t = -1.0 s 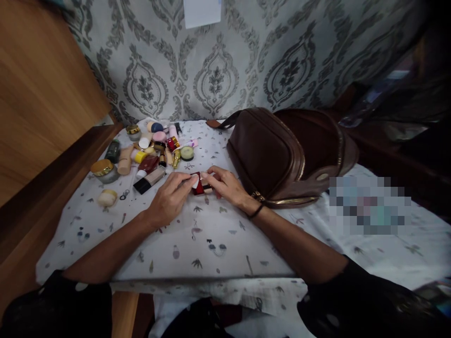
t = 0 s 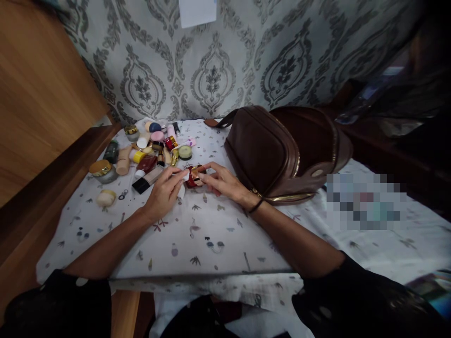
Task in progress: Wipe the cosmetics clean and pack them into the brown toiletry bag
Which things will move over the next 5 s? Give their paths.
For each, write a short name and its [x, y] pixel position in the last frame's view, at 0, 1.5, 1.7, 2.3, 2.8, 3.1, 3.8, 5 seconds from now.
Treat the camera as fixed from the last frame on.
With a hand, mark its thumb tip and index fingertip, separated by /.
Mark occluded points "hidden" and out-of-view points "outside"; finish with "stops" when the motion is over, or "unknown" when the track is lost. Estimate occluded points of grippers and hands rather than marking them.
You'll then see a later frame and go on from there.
red cosmetic jar with rose-gold lid: [195, 177] [199, 176] [199, 182] [203, 170] [198, 176] [197, 179] [198, 175] [190, 180]
white cleaning wipe: [183, 184] [191, 190] [185, 189] [188, 184] [176, 189] [176, 189] [188, 184] [175, 190]
left hand: [182, 180]/[191, 171] [186, 186]/[197, 186] [180, 181]/[189, 180] [191, 189]/[195, 170] [178, 180]/[185, 183] [179, 177]/[184, 180] [187, 185]/[193, 186] [182, 177]/[179, 177]
right hand: [197, 174]/[198, 174] [203, 166]/[197, 173] [201, 170]/[197, 180] [208, 160]/[207, 175] [204, 165]/[204, 178] [201, 168]/[198, 176] [203, 165]/[204, 178] [196, 180]/[193, 168]

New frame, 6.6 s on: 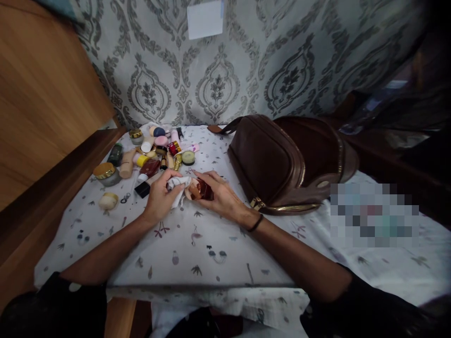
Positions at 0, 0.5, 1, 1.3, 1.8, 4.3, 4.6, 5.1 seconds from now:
white cleaning wipe: [177, 189] [195, 188] [195, 200] [198, 195] [185, 197] [193, 187] stops
left hand: [183, 184]/[182, 180] [187, 188]/[197, 190] [192, 203]/[198, 203] [201, 190]/[206, 188] [190, 182]/[187, 181] [200, 176]/[195, 178] stops
right hand: [195, 199]/[191, 174] [195, 200]/[198, 166] [196, 197]/[195, 175] [196, 198]/[194, 178] [193, 202]/[194, 179] unknown

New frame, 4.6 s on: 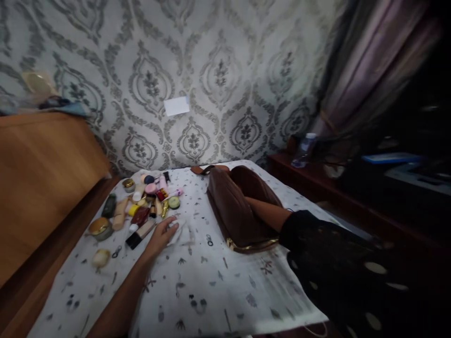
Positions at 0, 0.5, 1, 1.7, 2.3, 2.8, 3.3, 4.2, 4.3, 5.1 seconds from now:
white cleaning wipe: [175, 231] [176, 231] [176, 232] [175, 236] [177, 232] [172, 231] [96, 221] [89, 228] [88, 228] [85, 233]
left hand: [180, 224]/[179, 223] [178, 223]/[179, 223] [178, 225]/[179, 225] [180, 226]/[178, 223] [181, 225]/[179, 222] [171, 221]/[173, 221] [92, 215]/[102, 209] [101, 227]/[94, 223] [102, 227]/[92, 222] [108, 232]/[96, 225]

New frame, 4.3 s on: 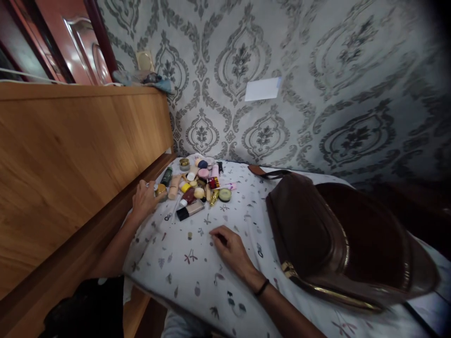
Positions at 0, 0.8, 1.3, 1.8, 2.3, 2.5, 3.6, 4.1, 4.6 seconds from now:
white cleaning wipe: [154, 189] [153, 191] [192, 211] [193, 202] [199, 207] [196, 204] [200, 223] [211, 223] [210, 221]
large frosted jar with gold lid: [160, 192] [159, 194] [216, 238] [215, 236] [214, 237] [214, 237] [217, 238] [213, 247] [213, 247]
left hand: [164, 192]/[157, 185] [168, 198]/[159, 189] [203, 200]/[200, 193] [201, 186]/[200, 179] [199, 211]/[201, 203] [195, 206]/[198, 201] [203, 225]/[207, 216] [210, 222]/[217, 217] [212, 223]/[217, 216]
right hand: [216, 237]/[209, 236] [212, 240]/[207, 234] [207, 247]/[213, 218] [207, 249]/[213, 216] [207, 251]/[214, 216] [207, 251]/[214, 215] [214, 253]/[216, 230] [211, 262]/[211, 236] [213, 263]/[211, 238]

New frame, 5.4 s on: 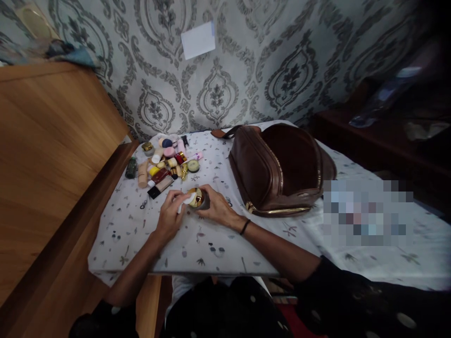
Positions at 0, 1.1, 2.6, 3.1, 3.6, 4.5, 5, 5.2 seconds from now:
white cleaning wipe: [189, 200] [191, 205] [193, 214] [192, 205] [179, 209] [183, 199] [183, 200] [175, 203]
left hand: [182, 202]/[191, 195] [182, 211]/[196, 201] [190, 213]/[196, 207] [189, 205]/[200, 201] [176, 211]/[186, 215] [180, 199]/[192, 197] [180, 199]/[192, 198] [177, 202]/[183, 195]

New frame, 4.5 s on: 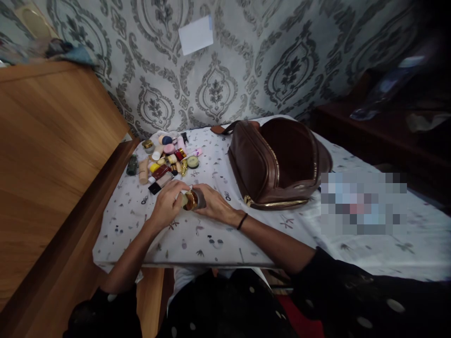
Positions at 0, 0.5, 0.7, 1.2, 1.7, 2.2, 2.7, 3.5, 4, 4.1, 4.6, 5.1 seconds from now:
white cleaning wipe: [183, 193] [182, 194] [175, 198] [189, 210] [184, 191] [178, 197] [178, 198] [177, 199] [181, 197] [181, 197] [181, 193] [181, 188]
left hand: [180, 193]/[191, 191] [180, 193]/[191, 193] [177, 197]/[183, 190] [190, 208]/[194, 209] [186, 188]/[187, 188] [178, 189]/[182, 186] [180, 191]/[183, 183] [179, 194]/[183, 188] [181, 196]/[186, 191] [180, 196]/[186, 190] [179, 194]/[185, 187] [180, 189]/[186, 182]
right hand: [194, 211]/[190, 190] [193, 211]/[189, 181] [193, 211]/[190, 183] [194, 206]/[194, 190] [192, 211]/[188, 195] [190, 209]/[191, 189] [188, 211]/[186, 187] [190, 202]/[186, 187] [192, 195]/[192, 187] [192, 195]/[192, 186] [193, 199]/[191, 185] [195, 200]/[193, 179]

